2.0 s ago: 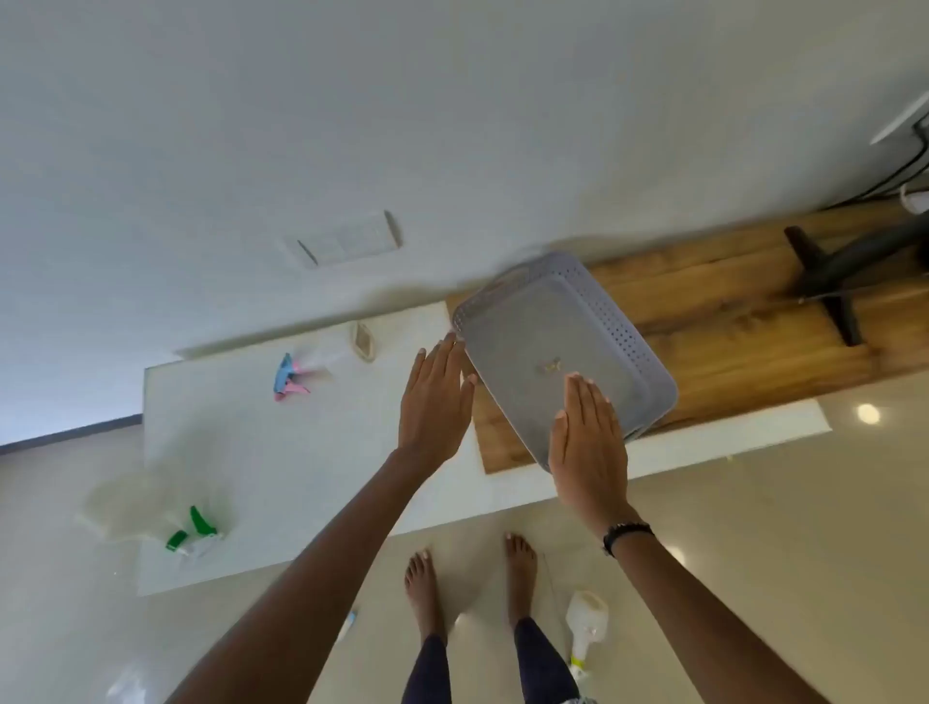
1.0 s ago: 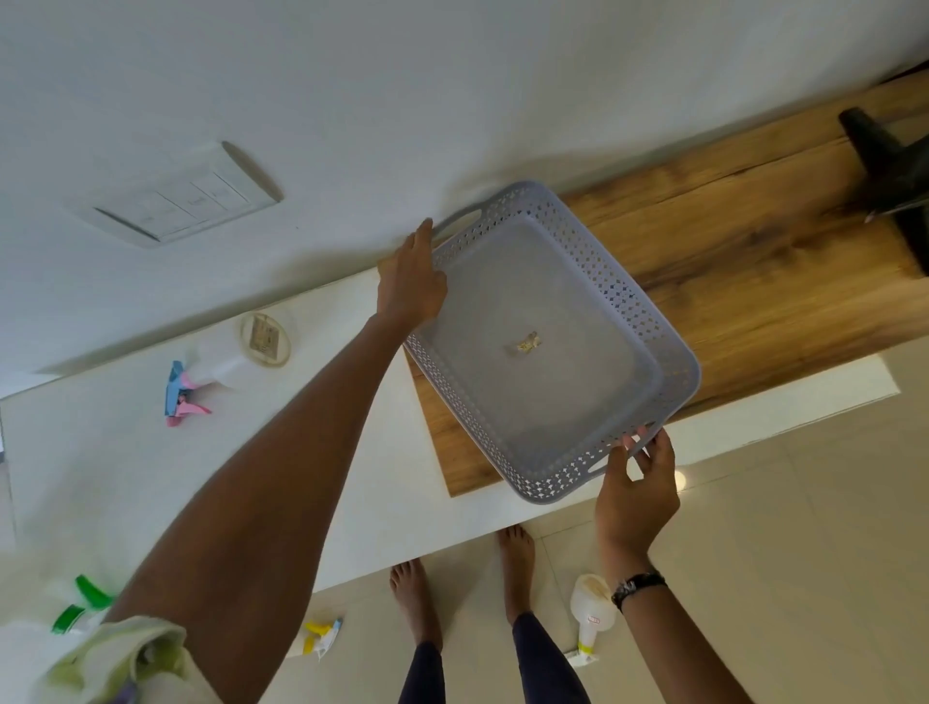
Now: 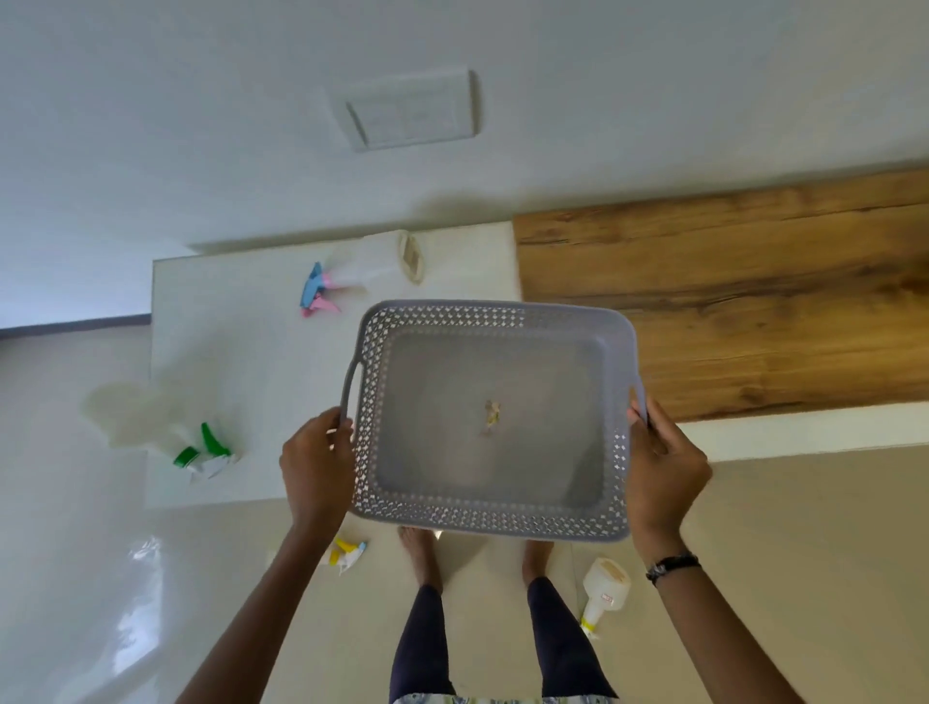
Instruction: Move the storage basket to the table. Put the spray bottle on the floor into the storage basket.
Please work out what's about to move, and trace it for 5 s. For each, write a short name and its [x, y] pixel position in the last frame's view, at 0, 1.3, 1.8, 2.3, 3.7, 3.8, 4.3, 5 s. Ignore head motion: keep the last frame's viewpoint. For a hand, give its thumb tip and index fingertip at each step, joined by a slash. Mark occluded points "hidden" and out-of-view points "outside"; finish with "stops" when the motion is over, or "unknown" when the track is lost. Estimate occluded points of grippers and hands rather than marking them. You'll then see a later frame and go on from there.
grey perforated storage basket: [493, 418] [352, 420] stops
spray bottle with blue head and pink trigger: [366, 267] [366, 267] [364, 268] [373, 246] [421, 369] stops
spray bottle with white head and green trigger: [152, 427] [152, 427] [152, 427] [152, 427] [152, 427] [152, 427] [152, 427] [139, 414]
left hand: [342, 424]/[348, 419] [248, 381]/[241, 353] [291, 295]/[290, 284] [305, 301]/[304, 284] [395, 387]/[392, 350] [374, 401]/[374, 370] [178, 486]/[189, 457] [154, 447]/[157, 449]
right hand: [635, 416]/[649, 397] [373, 335]/[377, 303] [377, 288]/[349, 247] [364, 292]/[369, 224] [420, 396]/[448, 351] [441, 415]/[459, 384] [235, 478]/[223, 467] [190, 454]/[165, 433]

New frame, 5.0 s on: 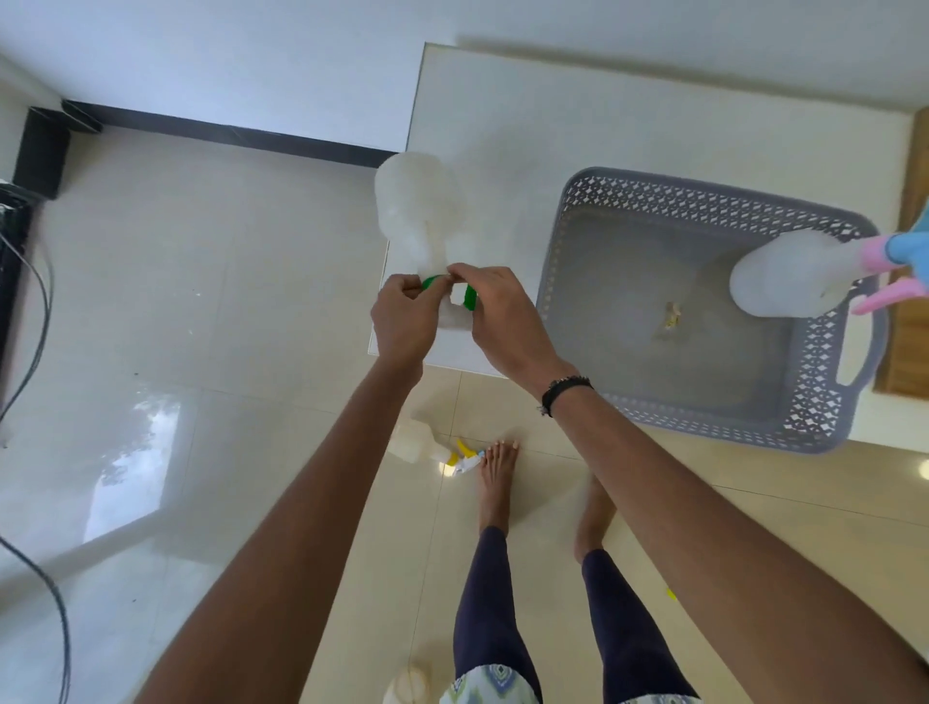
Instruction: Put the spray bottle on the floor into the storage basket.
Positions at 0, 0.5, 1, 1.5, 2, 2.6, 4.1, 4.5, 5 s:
spray bottle with white head and green trigger: [421, 232] [583, 202] [705, 269] [692, 270] [686, 259] [693, 243] stops
left hand: [447, 278]/[432, 283] [568, 194]/[557, 196] [725, 244]/[724, 206] [707, 296]/[715, 238] [676, 282]/[696, 221] [637, 276]/[663, 227] [421, 483]/[401, 450] [435, 456]/[402, 429] [442, 466]/[399, 428]
right hand: [486, 300]/[458, 264] [606, 236]/[641, 123] [661, 304]/[737, 250] [676, 308]/[738, 266] [686, 300]/[743, 270] [726, 323]/[757, 306] [461, 477]/[455, 458] [444, 462]/[443, 441] [444, 508]/[447, 467]

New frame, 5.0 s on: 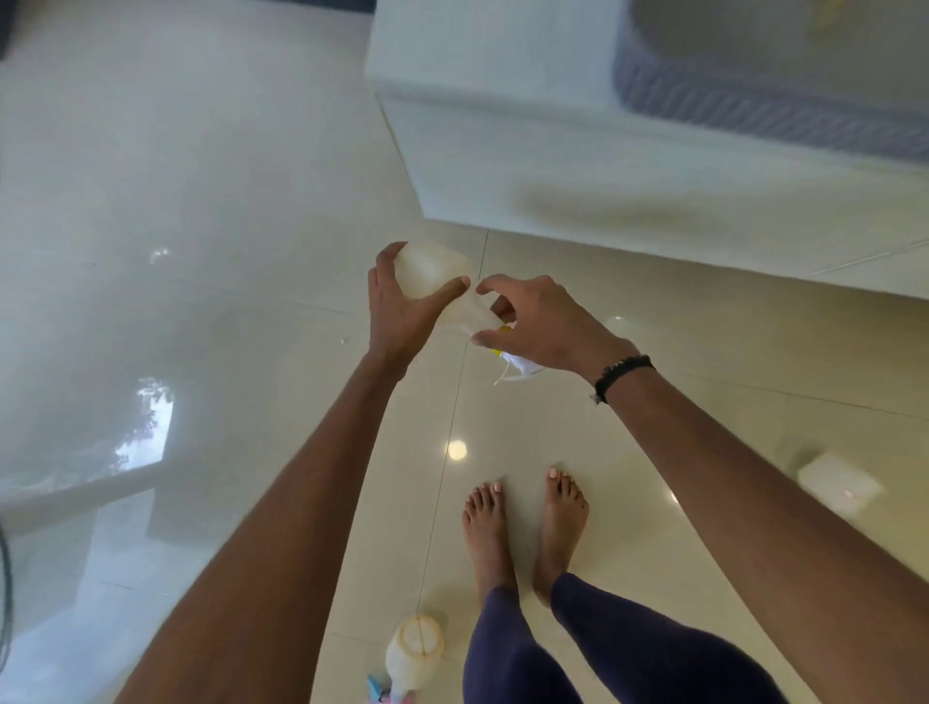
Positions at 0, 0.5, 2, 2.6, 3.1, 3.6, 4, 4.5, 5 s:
spray bottle with yellow trigger and blue nozzle: [453, 290] [584, 72] outside outside stops
spray bottle with yellow collar and yellow nozzle: [836, 486] [836, 486] [836, 486] [836, 486] [836, 486] [836, 486] [836, 486] [808, 485] [850, 501]
left hand: [470, 279]/[409, 242] outside outside outside [554, 303]/[587, 267] [736, 602]/[765, 573] [834, 635]/[853, 614] [774, 527]/[782, 509] [811, 532]/[898, 523]
right hand: [471, 339]/[475, 293] [722, 97]/outside outside outside [698, 323]/[684, 294] [854, 629]/[836, 605] [907, 676]/[900, 648] [783, 517]/[801, 520] [863, 557]/[851, 566]

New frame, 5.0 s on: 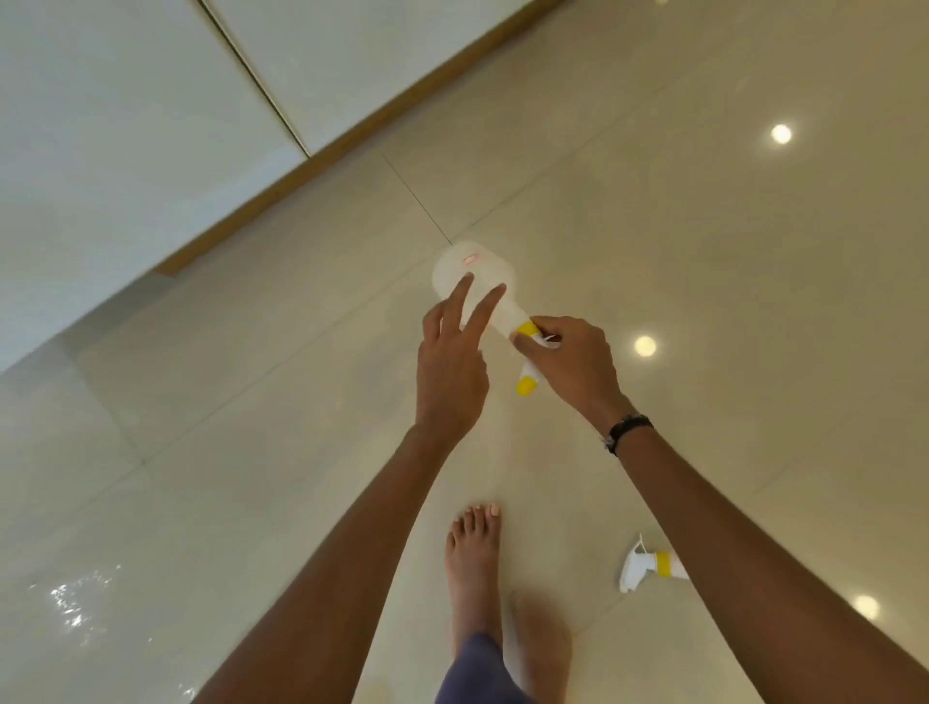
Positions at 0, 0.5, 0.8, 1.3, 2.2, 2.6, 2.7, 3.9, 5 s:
spray bottle with yellow collar and yellow nozzle: [489, 295] outside hidden outside outside outside stops
white labelled spray bottle with yellow collar: [672, 566] [672, 566] [672, 566] [672, 566] [672, 566] [672, 566] [672, 566] [725, 578] [665, 589]
left hand: [468, 358]/[495, 283] outside unknown

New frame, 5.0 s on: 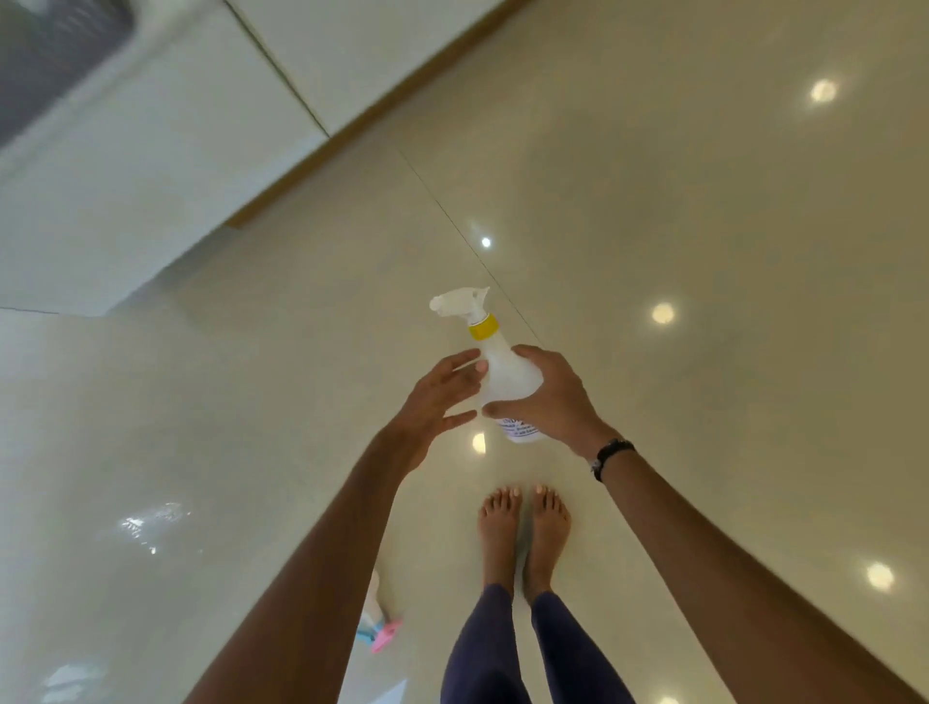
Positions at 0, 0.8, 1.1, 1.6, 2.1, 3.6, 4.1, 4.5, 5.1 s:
white labelled spray bottle with yellow collar: [504, 370] outside outside outside outside hidden hidden hidden hidden
spray bottle with pink head and blue trigger: [374, 610] [374, 610] [374, 610] [374, 610] [374, 610] [374, 610] [374, 610] [358, 593] [358, 592]
left hand: [487, 367]/[483, 353] outside outside outside outside [232, 681]/[233, 675] outside [378, 647]/[373, 652] [362, 651]/[340, 667]
right hand: [481, 416]/[500, 369] outside outside outside outside [292, 591]/[279, 592] [380, 654]/[354, 627] [375, 603]/[330, 588] [361, 609]/[338, 573]

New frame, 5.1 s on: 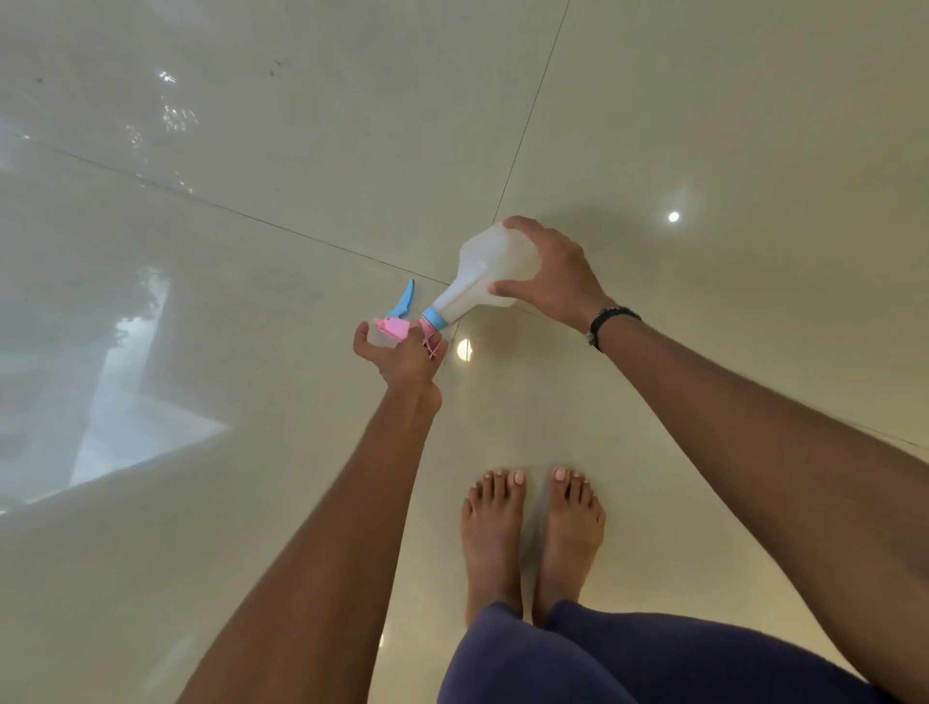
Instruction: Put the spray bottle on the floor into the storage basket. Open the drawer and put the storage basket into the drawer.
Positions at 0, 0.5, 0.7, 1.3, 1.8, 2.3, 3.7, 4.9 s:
spray bottle with pink head and blue trigger: [479, 276] outside hidden hidden hidden hidden hidden hidden
right hand: [492, 288]/[507, 221] outside unknown

